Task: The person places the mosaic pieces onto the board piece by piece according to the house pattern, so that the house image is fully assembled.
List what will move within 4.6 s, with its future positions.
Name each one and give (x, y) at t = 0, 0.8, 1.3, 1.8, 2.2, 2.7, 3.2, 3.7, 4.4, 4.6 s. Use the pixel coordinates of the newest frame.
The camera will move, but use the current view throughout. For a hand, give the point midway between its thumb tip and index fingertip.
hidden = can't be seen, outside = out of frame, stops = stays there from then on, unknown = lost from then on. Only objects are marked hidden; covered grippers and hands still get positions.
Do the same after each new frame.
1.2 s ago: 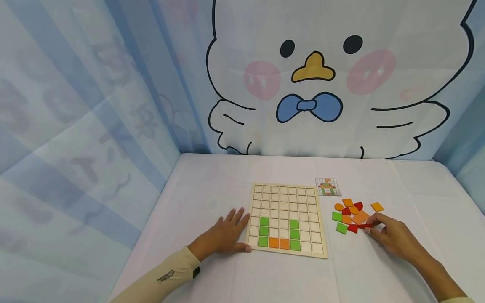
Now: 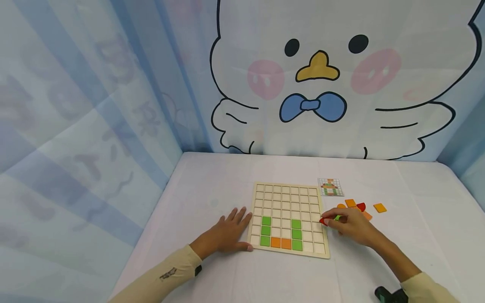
red quarter-circle tile: (322, 221) (290, 216) (268, 212) (260, 210) stops
right hand: (323, 220) (288, 218) (267, 213) (260, 211) (260, 209) (259, 210) (260, 210) (260, 211) (284, 208) (298, 210)

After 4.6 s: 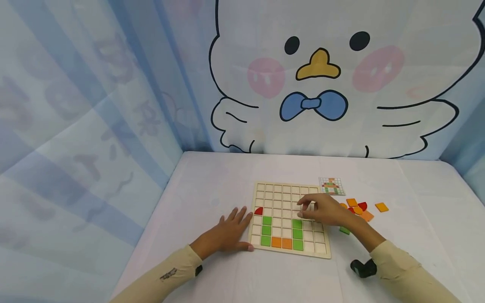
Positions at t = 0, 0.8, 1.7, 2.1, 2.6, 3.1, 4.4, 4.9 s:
yellow-orange square tile: (381, 207) hidden (382, 206) (381, 206) (382, 205) (369, 202) (316, 210) (302, 213)
right hand: (299, 210) (358, 202) (380, 207) (380, 206) (379, 205) (363, 202) (317, 210) (302, 213)

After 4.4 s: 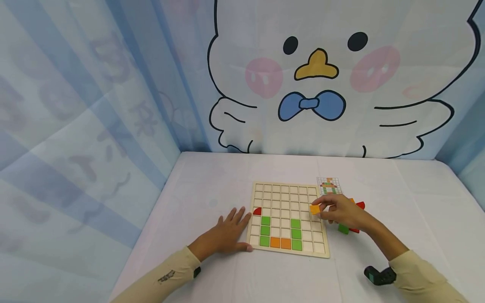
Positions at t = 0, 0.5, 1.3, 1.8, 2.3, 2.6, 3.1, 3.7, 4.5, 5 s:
yellow-orange square tile: (314, 210) (301, 213) (278, 212) (271, 212) (266, 212) stops
right hand: (316, 210) (301, 213) (280, 212) (272, 212) (267, 211) (267, 211) (267, 211) (269, 210) (308, 207) (334, 204)

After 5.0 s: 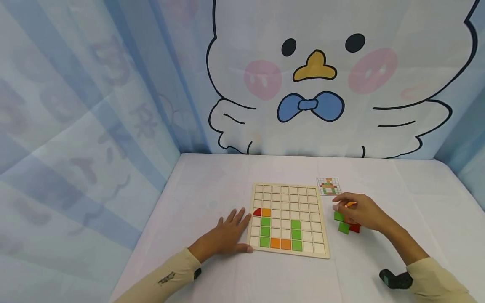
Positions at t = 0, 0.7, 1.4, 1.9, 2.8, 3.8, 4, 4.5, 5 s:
orange square tile: (365, 215) (365, 215) (365, 215) (366, 215) (353, 210) (308, 209) (301, 212) (287, 212) (277, 213)
right hand: (333, 205) (362, 212) (364, 214) (363, 216) (349, 210) (310, 210) (303, 211) (288, 212) (278, 212)

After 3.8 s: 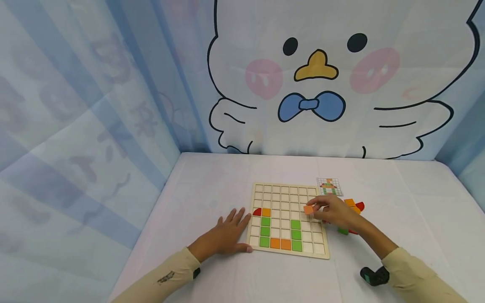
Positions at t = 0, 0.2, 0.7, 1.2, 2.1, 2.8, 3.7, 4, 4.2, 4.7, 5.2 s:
orange square tile: (308, 210) (301, 212) (287, 212) (277, 213) stops
right hand: (310, 210) (303, 211) (289, 212) (278, 212) (277, 214) (293, 208) (357, 219) stops

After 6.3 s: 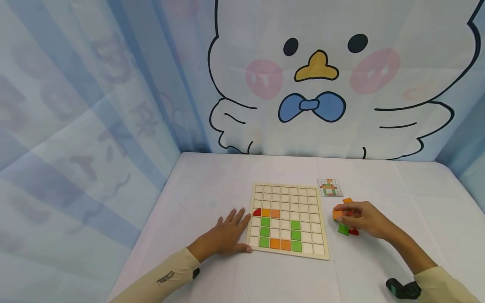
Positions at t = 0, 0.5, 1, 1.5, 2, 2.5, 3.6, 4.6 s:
orange square tile: (337, 215) (319, 215) (302, 215) (289, 215) stops
right hand: (335, 213) (320, 215) (303, 214) (290, 213) (286, 214) (286, 214) (297, 213) (348, 221)

